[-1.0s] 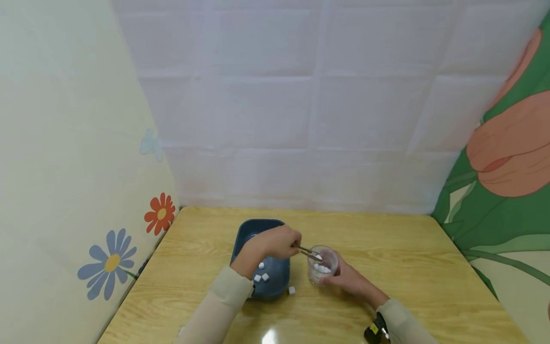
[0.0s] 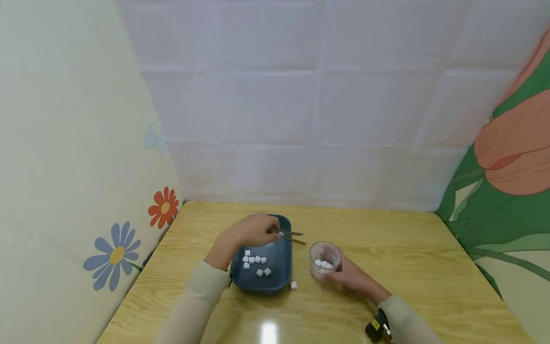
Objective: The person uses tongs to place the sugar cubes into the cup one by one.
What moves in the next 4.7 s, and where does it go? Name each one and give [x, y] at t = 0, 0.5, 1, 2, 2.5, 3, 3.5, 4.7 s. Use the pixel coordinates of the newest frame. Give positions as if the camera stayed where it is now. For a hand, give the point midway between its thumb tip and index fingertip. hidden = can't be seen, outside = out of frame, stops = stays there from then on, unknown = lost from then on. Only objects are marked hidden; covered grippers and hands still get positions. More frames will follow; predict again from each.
metal tongs: [291, 237] [262, 242] [254, 251] [253, 256] [255, 257] [262, 247] [277, 239] [309, 246]
white sugar cube: [263, 259] [263, 259] [263, 259] [263, 259] [265, 261] [273, 251] [289, 242] [323, 250]
left hand: [282, 239] [254, 245] [245, 253] [245, 258] [247, 259] [251, 251] [267, 242] [302, 248]

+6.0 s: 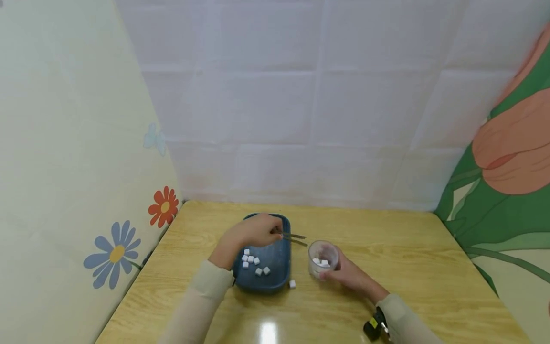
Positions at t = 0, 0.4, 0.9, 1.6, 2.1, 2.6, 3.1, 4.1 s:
metal tongs: [293, 238] [271, 237] [254, 246] [247, 258] [247, 259] [247, 258] [251, 253] [268, 240]
white sugar cube: [256, 260] [256, 260] [256, 260] [256, 260] [256, 260] [256, 262] [260, 257] [279, 243]
left hand: [283, 240] [261, 242] [245, 249] [238, 258] [239, 260] [240, 260] [243, 255] [258, 243]

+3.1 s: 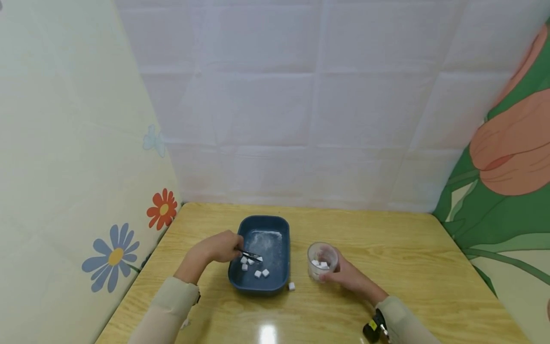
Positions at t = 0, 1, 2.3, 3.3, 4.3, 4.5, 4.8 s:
metal tongs: [250, 255] [267, 241] [309, 252] [316, 257] [317, 257] [312, 250] [300, 242]
white sugar cube: [260, 259] [278, 245] [320, 256] hidden hidden hidden hidden
left hand: [242, 257] [257, 245] [301, 253] [308, 257] [307, 255] [303, 251] [288, 243]

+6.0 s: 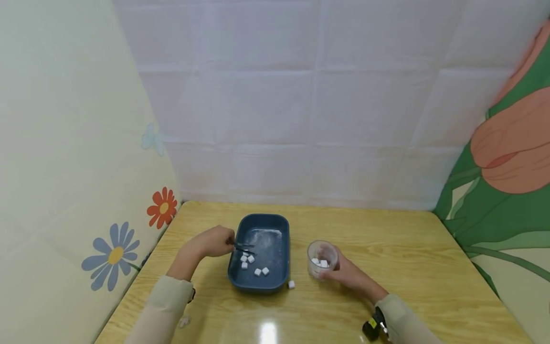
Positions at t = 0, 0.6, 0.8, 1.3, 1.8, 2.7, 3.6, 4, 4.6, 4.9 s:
metal tongs: [252, 246] [239, 248] [239, 248] [241, 249] [242, 250] [245, 246] [270, 235] [283, 235] [294, 240] [303, 244]
white sugar cube: [246, 253] [246, 253] [246, 253] [246, 250] [246, 251] [251, 247] [281, 238] [294, 238] [304, 243] [313, 248]

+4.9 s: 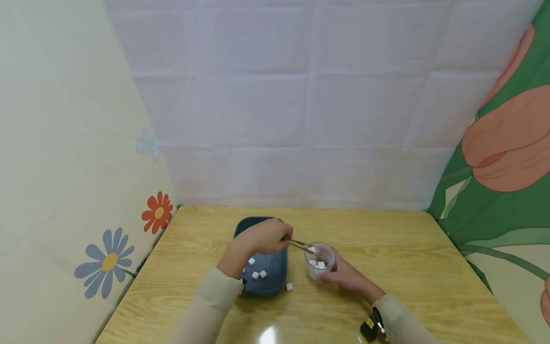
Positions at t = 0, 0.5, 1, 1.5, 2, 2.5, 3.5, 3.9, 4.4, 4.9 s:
metal tongs: [302, 246] [308, 253] [309, 254] [300, 243] [255, 242] [243, 253] [241, 257] [242, 258] [243, 255] [249, 247]
white sugar cube: [251, 261] [251, 261] [251, 261] [251, 261] [251, 261] [251, 261] [251, 261] [252, 260] [254, 257] [261, 248]
left hand: [292, 247] [300, 252] [301, 255] [288, 246] [244, 246] [234, 256] [230, 259] [232, 260] [233, 255] [239, 249]

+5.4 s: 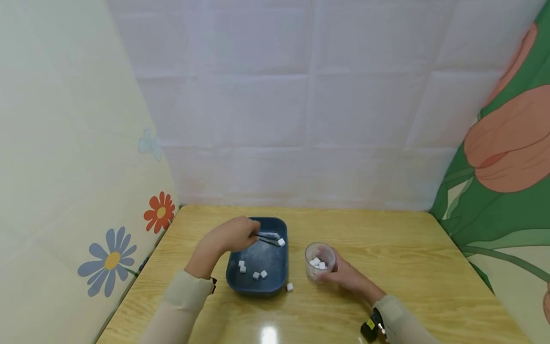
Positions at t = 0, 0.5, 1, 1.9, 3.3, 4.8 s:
metal tongs: [269, 239] [291, 239] [305, 246] [311, 258] [244, 251] [237, 257]
white sugar cube: [281, 242] [304, 242] [317, 250] [323, 263] hidden hidden
left hand: [257, 242] [280, 240] [294, 246] [301, 255] [232, 252] [228, 256]

